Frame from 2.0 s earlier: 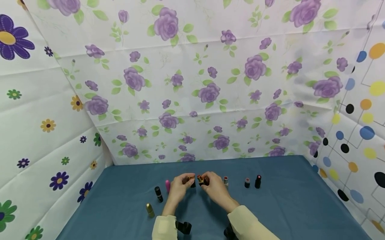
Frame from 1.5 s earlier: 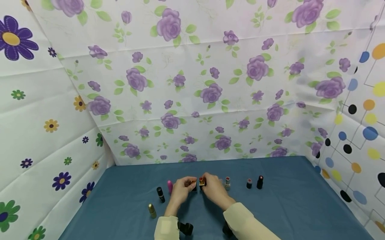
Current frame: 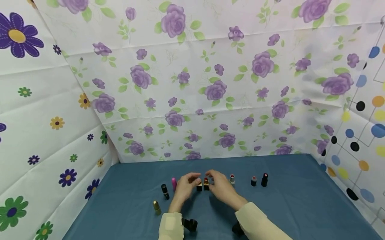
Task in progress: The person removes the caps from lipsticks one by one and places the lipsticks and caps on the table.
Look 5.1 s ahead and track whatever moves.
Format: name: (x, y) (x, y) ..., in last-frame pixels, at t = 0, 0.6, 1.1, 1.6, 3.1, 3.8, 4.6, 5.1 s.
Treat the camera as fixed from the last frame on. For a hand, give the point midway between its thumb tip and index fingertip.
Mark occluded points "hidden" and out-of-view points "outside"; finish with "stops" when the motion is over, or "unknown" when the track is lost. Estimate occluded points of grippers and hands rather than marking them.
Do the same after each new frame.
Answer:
pink lipstick base: (175, 188) (175, 188) (175, 188) (175, 188) (176, 185) (183, 181) (199, 184) (206, 180)
pink lipstick cap: (174, 181) (174, 181) hidden hidden (173, 178) (179, 175) (198, 171) (204, 170)
left hand: (198, 176) (197, 171) (184, 167) (177, 173) (175, 174) (180, 171) (198, 165) (204, 165)
right hand: (204, 178) (206, 179) (201, 180) (191, 186) (184, 185) (185, 179) (194, 176) (201, 177)

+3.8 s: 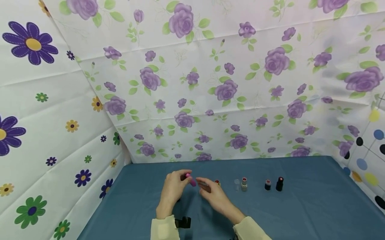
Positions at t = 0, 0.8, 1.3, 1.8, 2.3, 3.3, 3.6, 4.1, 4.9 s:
pink lipstick base: (193, 183) (209, 187) (216, 183) (228, 193) (239, 196) (245, 199) (250, 203) (271, 188) (287, 194)
pink lipstick cap: (188, 177) (208, 173) (215, 172) (226, 179) (235, 183) (241, 186) (229, 177) (252, 189) (275, 195)
left hand: (190, 173) (208, 168) (215, 168) (226, 173) (235, 178) (239, 178) (229, 170) (252, 181) (274, 192)
right hand: (195, 182) (204, 178) (211, 179) (223, 186) (232, 191) (239, 193) (244, 199) (264, 186) (280, 191)

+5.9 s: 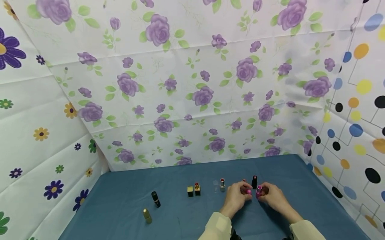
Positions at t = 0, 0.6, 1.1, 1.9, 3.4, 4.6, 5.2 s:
round black lipstick base: (157, 203) (157, 203) (157, 203) (157, 203) (157, 203) (173, 196) (186, 201)
round black lipstick cap: (155, 196) (155, 196) (155, 196) (155, 196) (154, 195) (166, 188) (181, 191)
left hand: (248, 190) (237, 183) (221, 187) (193, 180) (156, 189) (167, 181) (181, 181)
right hand: (254, 192) (256, 179) (233, 184) (205, 190) (186, 203) (180, 194) (182, 192)

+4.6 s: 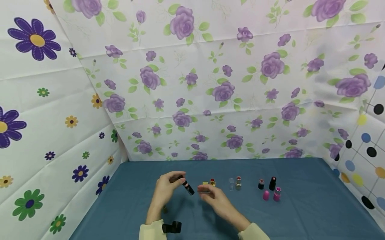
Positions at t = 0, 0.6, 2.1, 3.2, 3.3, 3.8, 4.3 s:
round black lipstick base: (190, 190) (202, 197) (238, 204) (245, 189) (245, 190) (242, 191) (242, 194)
round black lipstick cap: (183, 182) (198, 186) (237, 190) (232, 189) (232, 190) (233, 193) (233, 194)
left hand: (183, 175) (198, 176) (236, 181) (233, 184) (234, 186) (234, 190) (234, 192)
right hand: (196, 189) (198, 188) (232, 194) (237, 191) stops

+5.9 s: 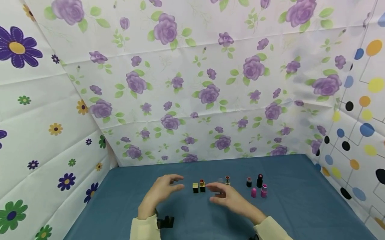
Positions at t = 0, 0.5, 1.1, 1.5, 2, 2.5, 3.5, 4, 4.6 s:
slim gold lipstick base: (155, 214) (155, 214) (155, 213) (156, 212) (175, 207) (192, 198) (207, 194) (208, 195) (202, 193)
slim gold lipstick cap: (152, 207) (152, 207) (152, 205) (152, 204) (170, 198) (187, 188) (205, 182) (196, 177) (194, 195)
left hand: (182, 182) (162, 195) (155, 204) (155, 203) (172, 195) (190, 184) (206, 176) (195, 170) (195, 191)
right hand: (204, 188) (195, 190) (188, 197) (186, 201) (184, 198) (188, 193) (202, 188) (203, 196) (198, 195)

